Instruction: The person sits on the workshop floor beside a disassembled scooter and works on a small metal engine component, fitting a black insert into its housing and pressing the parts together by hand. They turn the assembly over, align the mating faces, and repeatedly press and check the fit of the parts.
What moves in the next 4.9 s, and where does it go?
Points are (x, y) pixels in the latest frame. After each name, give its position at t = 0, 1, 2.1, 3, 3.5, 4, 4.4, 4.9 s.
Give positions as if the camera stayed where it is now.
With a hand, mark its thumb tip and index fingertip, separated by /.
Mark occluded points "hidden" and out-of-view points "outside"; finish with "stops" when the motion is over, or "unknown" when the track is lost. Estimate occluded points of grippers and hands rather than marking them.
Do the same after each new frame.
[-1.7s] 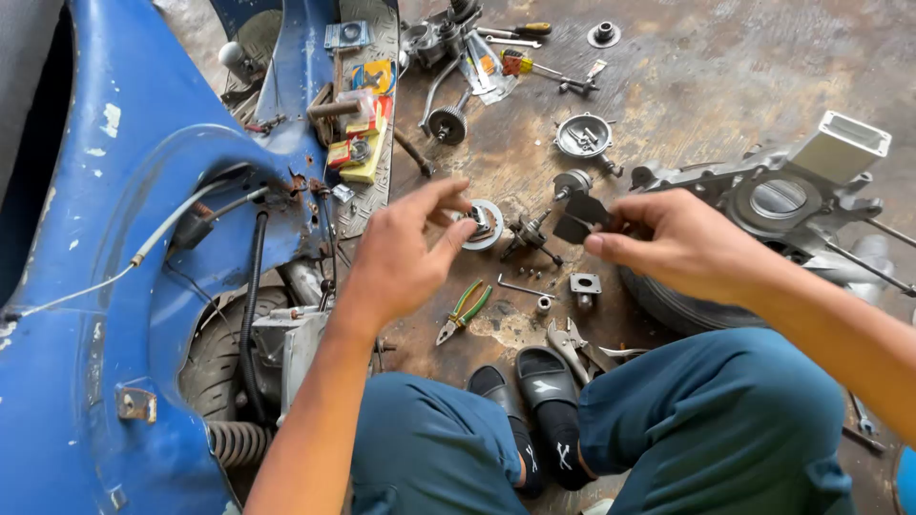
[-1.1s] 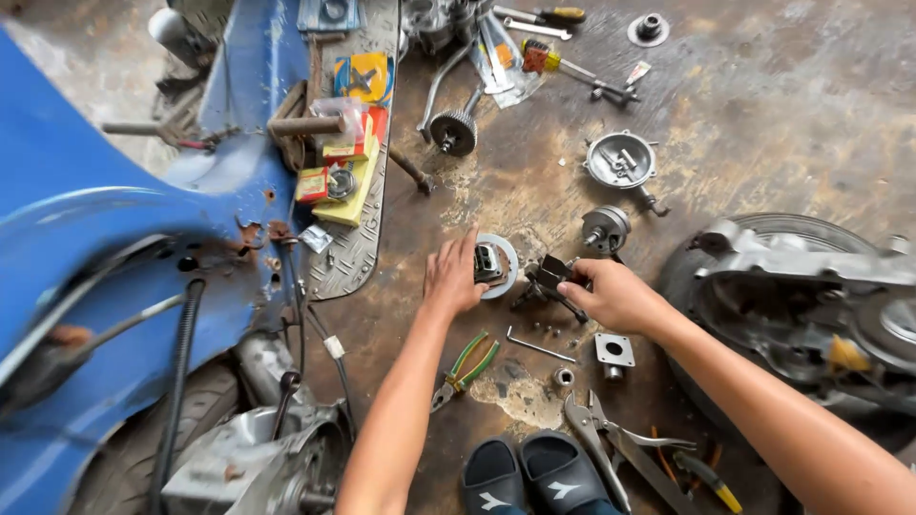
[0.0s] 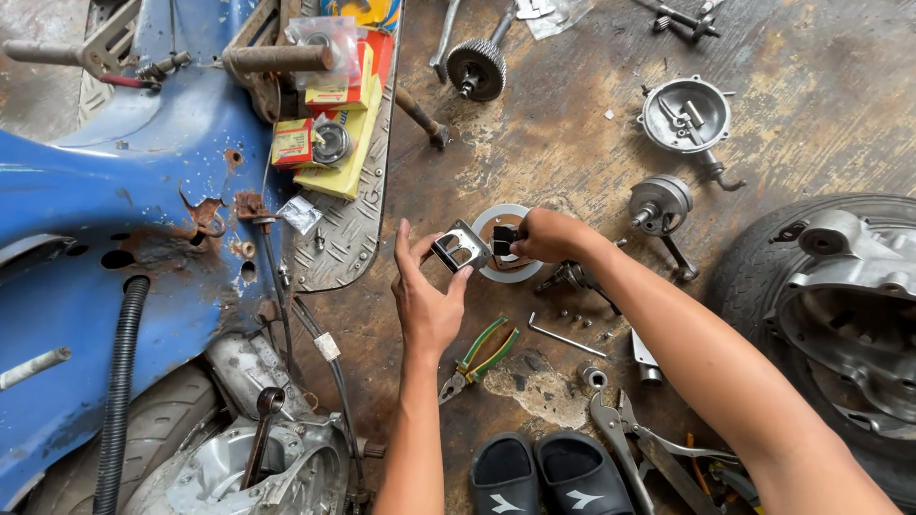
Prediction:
metal reed valve block: (461, 249) (447, 230) (466, 210) (462, 219) stops
black carbon reed plate: (505, 240) (501, 230) (473, 198) stops
left hand: (468, 275)/(403, 225) (467, 268)/(406, 220) (487, 300)/(429, 233) (483, 303)/(429, 243) stops
right hand: (514, 251)/(523, 254) (507, 243)/(526, 242) (506, 331)/(519, 253) (535, 336)/(486, 287) (540, 312)/(515, 275) (529, 337)/(499, 288) (531, 333)/(491, 276) (551, 307)/(551, 241)

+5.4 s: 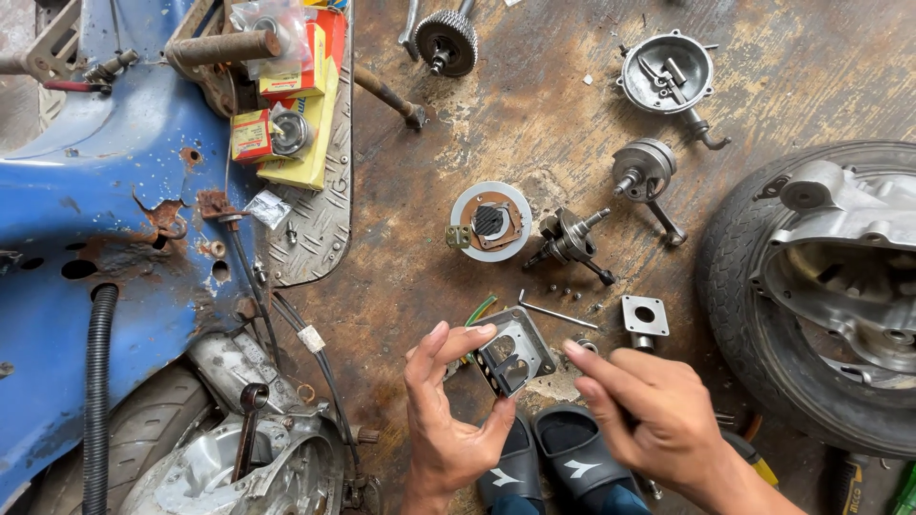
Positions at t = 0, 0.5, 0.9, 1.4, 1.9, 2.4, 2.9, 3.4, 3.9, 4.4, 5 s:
metal reed valve block: (511, 352) (506, 351) (498, 342) (508, 345) (507, 347) (505, 347) (523, 353) (530, 358) (541, 364) (544, 376) (544, 408)
stubby screwdriver with red collar: hidden hidden hidden hidden hidden hidden (655, 336) (601, 346) (581, 303) (600, 309) hidden
left hand: (511, 395)/(442, 325) (507, 391)/(445, 339) (500, 382)/(440, 355) (504, 390)/(445, 347) (509, 387)/(444, 346) (506, 386)/(446, 350) (514, 394)/(453, 351) (526, 394)/(465, 342) (517, 403)/(476, 343) (532, 406)/(470, 345) (534, 446)/(458, 357)
right hand: (583, 377)/(568, 343) (564, 399)/(515, 321) (570, 415)/(522, 355) (571, 370)/(554, 310) (562, 395)/(520, 331) (564, 397)/(521, 326) (606, 320)/(607, 305) (548, 402)/(557, 294) (526, 357)/(548, 250) (555, 349)/(557, 254) (652, 339)/(629, 325)

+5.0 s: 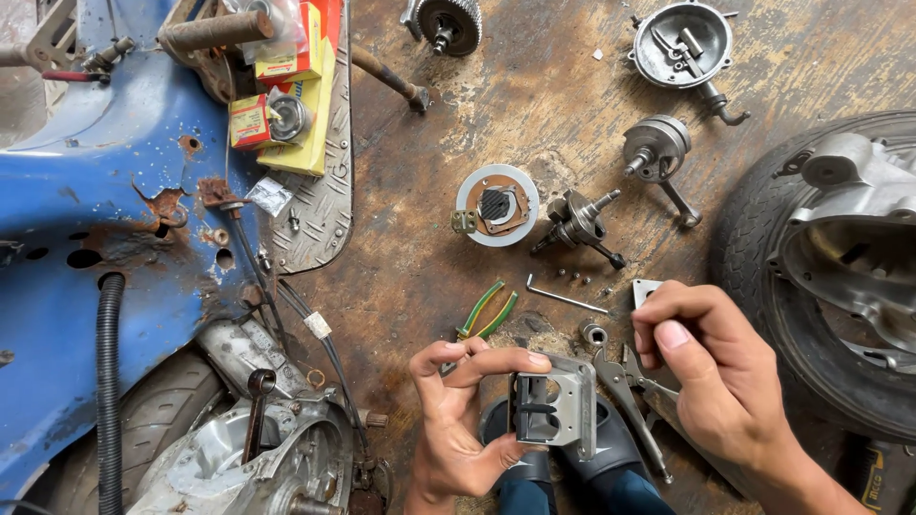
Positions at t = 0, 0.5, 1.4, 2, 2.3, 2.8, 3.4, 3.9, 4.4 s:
stubby screwdriver with red collar: hidden hidden (676, 372) (672, 387) (669, 396) (689, 385) hidden hidden (686, 381)
right hand: (665, 335)/(642, 320) (653, 355)/(631, 338) (644, 367)/(634, 330) (604, 412)/(572, 391) (645, 398)/(669, 363) (634, 372)/(668, 343) (602, 420)/(563, 384) (627, 417)/(593, 379) (613, 373)/(629, 343)

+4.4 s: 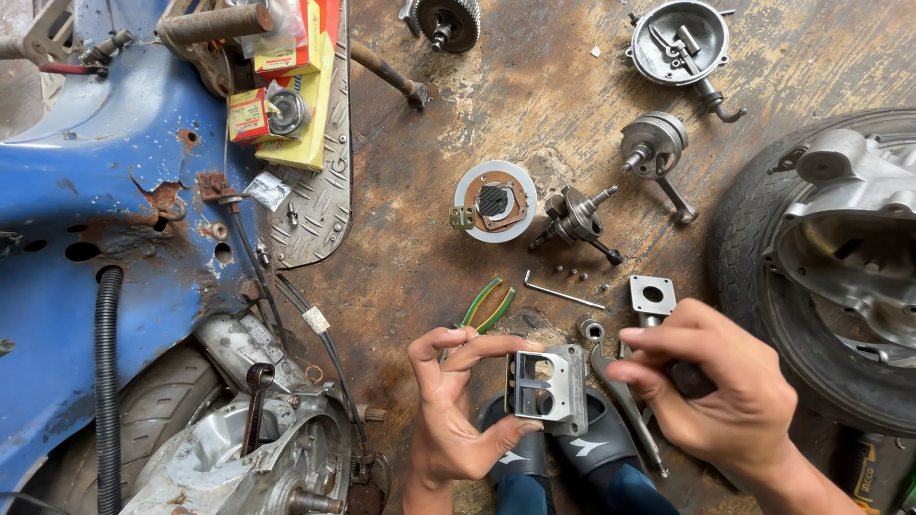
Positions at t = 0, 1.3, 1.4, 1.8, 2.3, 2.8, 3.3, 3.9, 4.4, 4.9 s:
stubby screwdriver with red collar: (690, 378) hidden hidden hidden (654, 405) hidden hidden hidden (652, 393) (653, 386)
right hand: (616, 369)/(633, 339) (623, 429)/(586, 408) (624, 422)/(588, 399) (616, 413)/(578, 388) (616, 380)/(598, 353) (609, 406)/(580, 386) (621, 397)/(596, 382) (603, 375)/(594, 356) (612, 382)/(617, 352) (592, 378)/(575, 352)

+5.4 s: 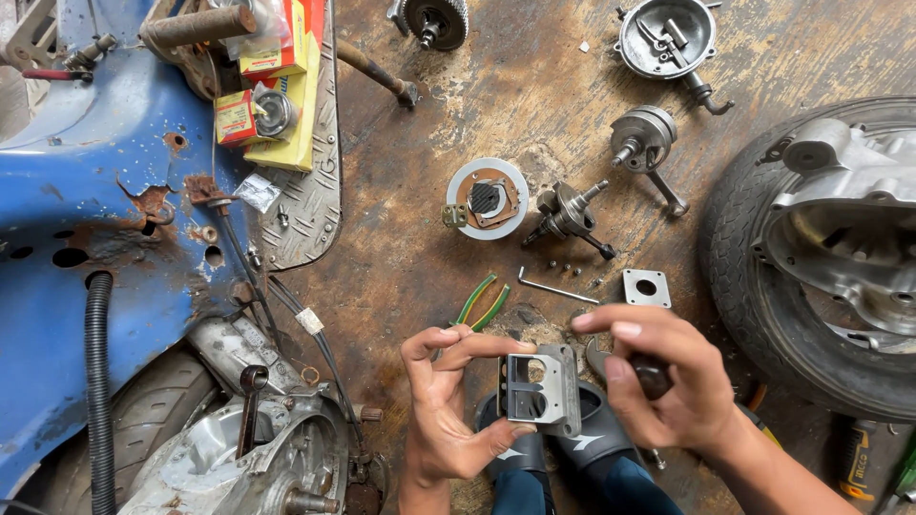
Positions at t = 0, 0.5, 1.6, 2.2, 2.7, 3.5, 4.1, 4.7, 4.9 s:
metal reed valve block: (538, 389) (530, 370) (501, 332) (466, 306) (454, 300) (480, 329) (521, 390) (539, 404) (541, 406)
stubby screwdriver with red collar: (648, 376) hidden (644, 303) (533, 370) (500, 378) (616, 353) (634, 348) (613, 379) (618, 381)
left hand: (527, 427)/(456, 341) (522, 409)/(449, 339) (508, 371)/(425, 316) (473, 338)/(438, 284) (451, 331)/(452, 287) (500, 367)/(460, 306) (537, 433)/(503, 354) (556, 457)/(520, 383) (555, 449)/(525, 387)
right hand: (611, 363)/(622, 328) (638, 332)/(618, 340) (640, 315)/(625, 262) (532, 397)/(519, 359) (508, 409)/(510, 389) (631, 368)/(614, 380) (631, 363)/(620, 333) (593, 395)/(599, 371) (595, 396)/(602, 375)

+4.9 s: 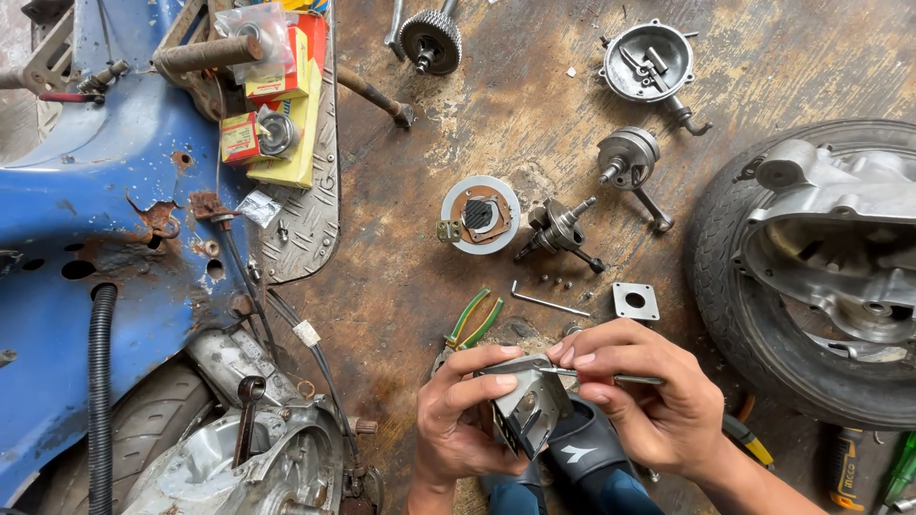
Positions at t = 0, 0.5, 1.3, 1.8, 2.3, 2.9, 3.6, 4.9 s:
metal reed valve block: (528, 405) (522, 406) (522, 404) (521, 404) (520, 397) (520, 399) (516, 395) (519, 389)
stubby screwdriver with red collar: (598, 376) (600, 375) (595, 381) (608, 381) (578, 382) (582, 386) (558, 373) (592, 371)
left hand: (542, 447)/(512, 386) (538, 457)/(510, 382) (537, 447)/(509, 380) (536, 465)/(504, 376) (539, 454)/(504, 370) (540, 455)/(505, 371) (534, 454)/(504, 372) (535, 425)/(506, 363)
right hand: (578, 392)/(583, 371) (572, 390)/(577, 370) (571, 394)/(577, 377) (587, 387)/(594, 369) (569, 393)/(573, 379) (572, 397)/(577, 382) (564, 391)/(567, 375) (565, 375)/(571, 365)

